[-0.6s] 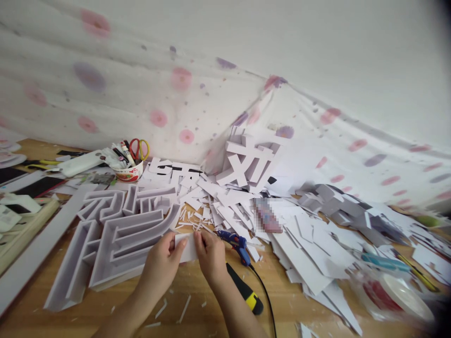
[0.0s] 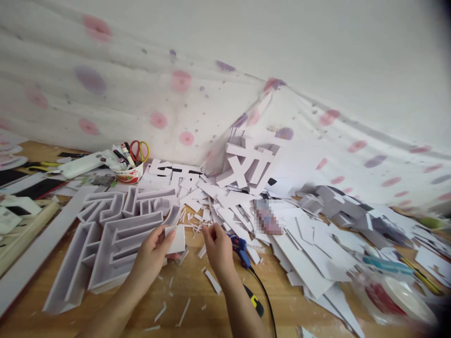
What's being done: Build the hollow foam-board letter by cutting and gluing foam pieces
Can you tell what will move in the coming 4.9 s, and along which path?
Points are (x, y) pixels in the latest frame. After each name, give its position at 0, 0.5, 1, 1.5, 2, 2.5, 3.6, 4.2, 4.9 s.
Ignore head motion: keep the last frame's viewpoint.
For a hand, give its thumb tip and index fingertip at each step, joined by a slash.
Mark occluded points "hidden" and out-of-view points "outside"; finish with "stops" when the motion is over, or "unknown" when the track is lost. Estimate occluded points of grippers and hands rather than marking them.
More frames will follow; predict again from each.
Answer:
small white foam-board piece: (175, 239) (180, 225) (161, 202) (161, 206) stops
left hand: (178, 230)/(175, 229) (159, 215)/(160, 210) (147, 192)/(149, 192) (148, 193)/(150, 194) (149, 195)/(151, 196) (148, 196)/(150, 196) (149, 196)/(151, 196) (148, 201)/(150, 202) (145, 205)/(153, 207)
right hand: (203, 225)/(210, 238) (189, 226)/(187, 219) (169, 200)/(166, 199) (169, 207)/(166, 207) (166, 208)/(166, 207) stops

